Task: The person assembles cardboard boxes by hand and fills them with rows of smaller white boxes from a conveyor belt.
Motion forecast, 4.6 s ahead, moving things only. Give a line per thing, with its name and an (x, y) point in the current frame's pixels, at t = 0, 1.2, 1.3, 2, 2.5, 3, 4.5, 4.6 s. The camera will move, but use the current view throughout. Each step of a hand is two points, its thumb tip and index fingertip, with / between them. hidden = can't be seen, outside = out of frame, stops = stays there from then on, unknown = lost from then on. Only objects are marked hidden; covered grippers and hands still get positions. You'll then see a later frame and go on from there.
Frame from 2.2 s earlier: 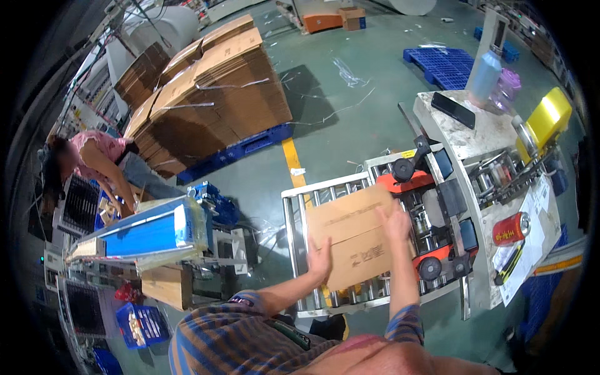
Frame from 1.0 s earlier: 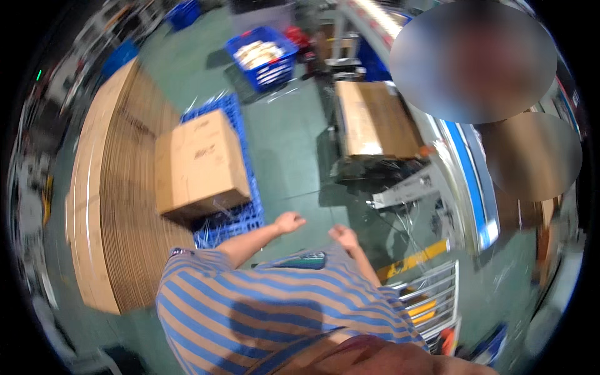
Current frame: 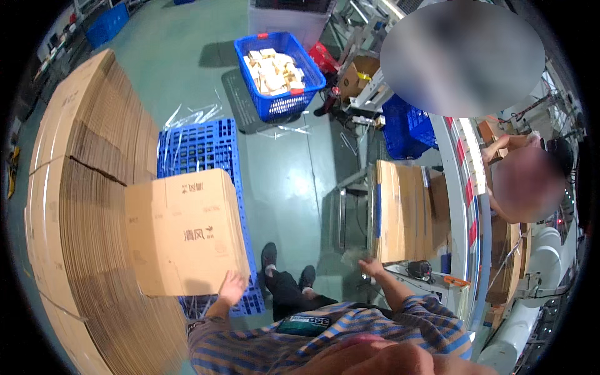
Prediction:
brown cardboard box: (183, 232) (447, 159) (471, 163) (485, 163) (476, 168) (472, 155) (451, 169) (450, 167)
left hand: (240, 289)/(241, 282) (438, 141)/(456, 115) (438, 132)/(455, 116) (462, 146)/(453, 143) (455, 174)/(466, 175) (471, 167)/(477, 161) (414, 186)/(429, 179) (421, 186)/(437, 177)
right hand: (355, 264)/(358, 263) (438, 175)/(440, 189) (466, 194)/(466, 200) (477, 204)/(479, 235) (441, 192)/(452, 194) (438, 185)/(450, 187) (442, 202)/(440, 208) (439, 200)/(440, 206)

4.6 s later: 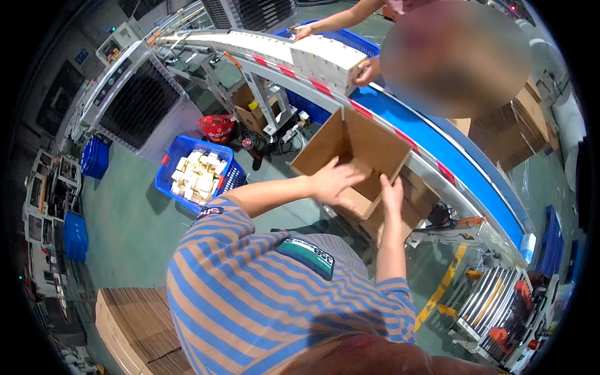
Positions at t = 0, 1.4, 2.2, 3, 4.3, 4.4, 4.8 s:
brown cardboard box: (352, 163) (360, 172) (359, 170) (345, 176) stops
double row of small white boxes: hidden (289, 40) (289, 40) (319, 42) (363, 50) (369, 61) (354, 156)
left hand: (345, 203)/(356, 172) (328, 166)/(322, 151) (327, 165)/(321, 150) (335, 76)/(330, 68) (341, 66)/(351, 78) (341, 81)/(349, 93) (335, 154)/(333, 151)
right hand: (384, 177)/(393, 175) (414, 122)/(418, 121) (412, 124)/(422, 125) (379, 110)/(393, 108) (419, 108)/(422, 112) (427, 123)/(429, 126) (369, 167)/(374, 174)

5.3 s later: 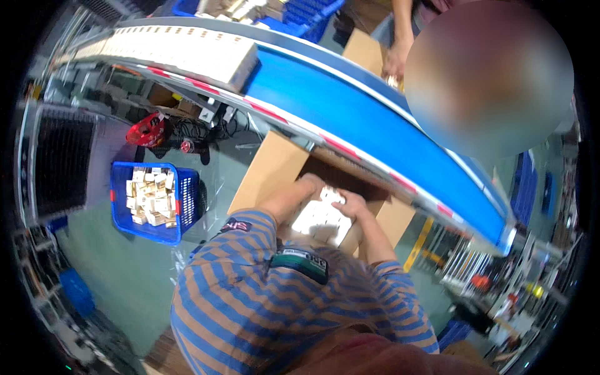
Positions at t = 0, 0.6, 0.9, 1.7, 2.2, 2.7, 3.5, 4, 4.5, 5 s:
row of small white boxes: (220, 58) (220, 58) (247, 65) (379, 184) (341, 184) (339, 181) (330, 175) stops
double row of small white boxes: hidden hidden hidden hidden hidden (229, 60) (279, 68) (222, 27) (245, 58) (366, 165)
left hand: (320, 204)/(322, 193) (335, 194)/(327, 189) (238, 66)/(222, 60) (342, 170)/(339, 121) (329, 205)/(328, 183) (328, 211)/(339, 182) (242, 55)/(227, 43) (175, 18)/(177, 19) (193, 32)/(208, 35) (306, 133)/(314, 129)
right hand: (331, 204)/(337, 189) (332, 198)/(333, 191) (345, 184)/(343, 165) (407, 203)/(430, 175) (332, 209)/(345, 183) (329, 211)/(346, 184) (350, 122)/(360, 108) (268, 31)/(271, 28) (303, 69)/(307, 64) (430, 205)/(417, 188)

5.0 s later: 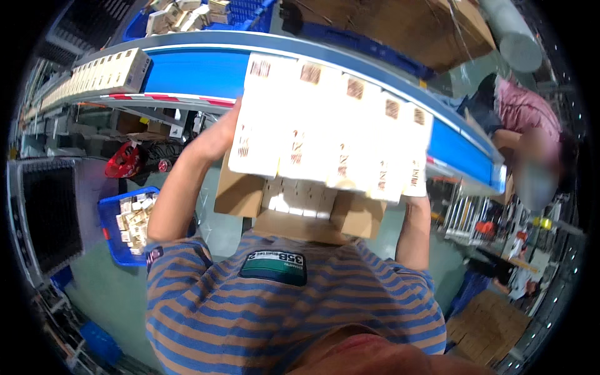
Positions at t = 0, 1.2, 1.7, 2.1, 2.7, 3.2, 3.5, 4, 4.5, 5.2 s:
brown cardboard box: (300, 204) (300, 204) (300, 204) (300, 204) (300, 204) (309, 186) (299, 201) (306, 193) (305, 189) (340, 190)
double row of small white boxes: (330, 129) (303, 204) (303, 204) (303, 204) (303, 204) (303, 204) (303, 204) hidden hidden hidden
row of small white boxes: (117, 73) (156, 77) (298, 75) (328, 169) (323, 163) (321, 164) (321, 164) hidden hidden hidden
left hand: (261, 111)/(271, 108) (126, 59)/(113, 68) (267, 73)/(261, 59) (304, 190)/(284, 143) (305, 186)/(315, 150) (306, 251)/(310, 229) (296, 245)/(295, 240) (316, 199)/(313, 169) (271, 165)/(260, 166) (300, 162)/(297, 156)
right hand: (405, 153)/(389, 141) (309, 106)/(313, 96) (327, 82)/(341, 71) (342, 188)/(380, 169) (336, 157)/(345, 159) (338, 163)/(350, 142) (331, 193)/(338, 176) (349, 211)/(360, 192) (337, 185)/(353, 179) (380, 188)/(386, 188)

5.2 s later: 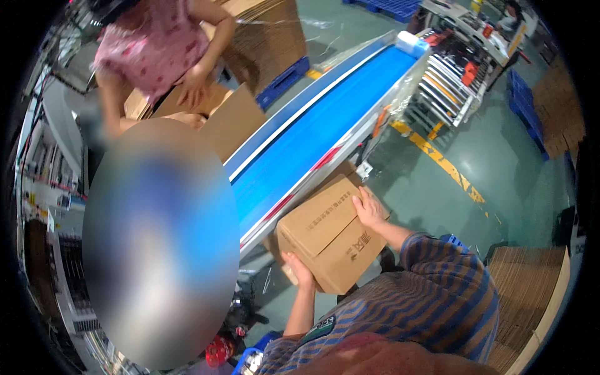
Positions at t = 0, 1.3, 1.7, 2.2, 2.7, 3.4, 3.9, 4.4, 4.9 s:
brown cardboard box: (333, 234) (458, 83) (437, 73) (448, 50) (454, 50) hidden hidden hidden hidden
brown cardboard box: hidden hidden hidden hidden (455, 322) (455, 322) (454, 330) (458, 339) (455, 361)
left hand: (285, 255)/(284, 249) (428, 88)/(429, 99) (429, 80)/(417, 83) (444, 63)/(435, 63) (455, 138)/(447, 142) (461, 236)/(458, 245) (457, 276)/(450, 279) (466, 282)/(460, 282) (448, 346)/(444, 348)
right hand: (353, 198)/(360, 187) (470, 64)/(473, 71) (430, 61)/(432, 57) (442, 54)/(441, 44) (452, 117)/(445, 111) (423, 168)/(418, 163) (397, 232)/(388, 226) (425, 271)/(412, 266) (406, 285)/(396, 275)

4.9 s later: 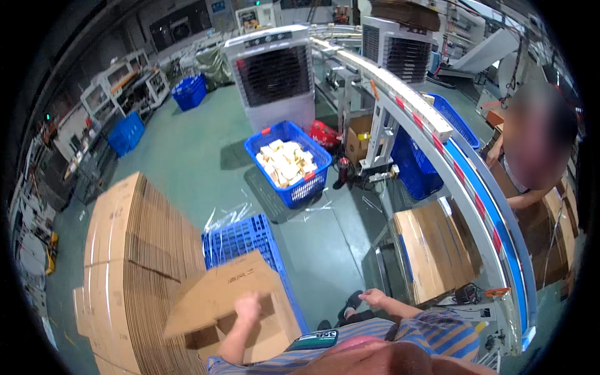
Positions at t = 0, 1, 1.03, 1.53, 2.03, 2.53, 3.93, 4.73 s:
brown cardboard box: (223, 295) (469, 182) (471, 182) (476, 171) (464, 186) (458, 195) (451, 204) (434, 212)
left hand: (254, 301)/(256, 296) (446, 170)/(443, 163) (448, 173)/(445, 166) (453, 162)/(452, 164) (462, 198)/(473, 189) (446, 196)/(447, 194) (439, 213)/(453, 196) (418, 206)/(420, 190)
right hand: (355, 296)/(362, 295) (495, 217)/(506, 240) (495, 210)/(509, 238) (492, 225)/(509, 233) (428, 209)/(432, 211) (442, 191)/(449, 188) (449, 233)/(458, 237) (437, 260)/(450, 261)

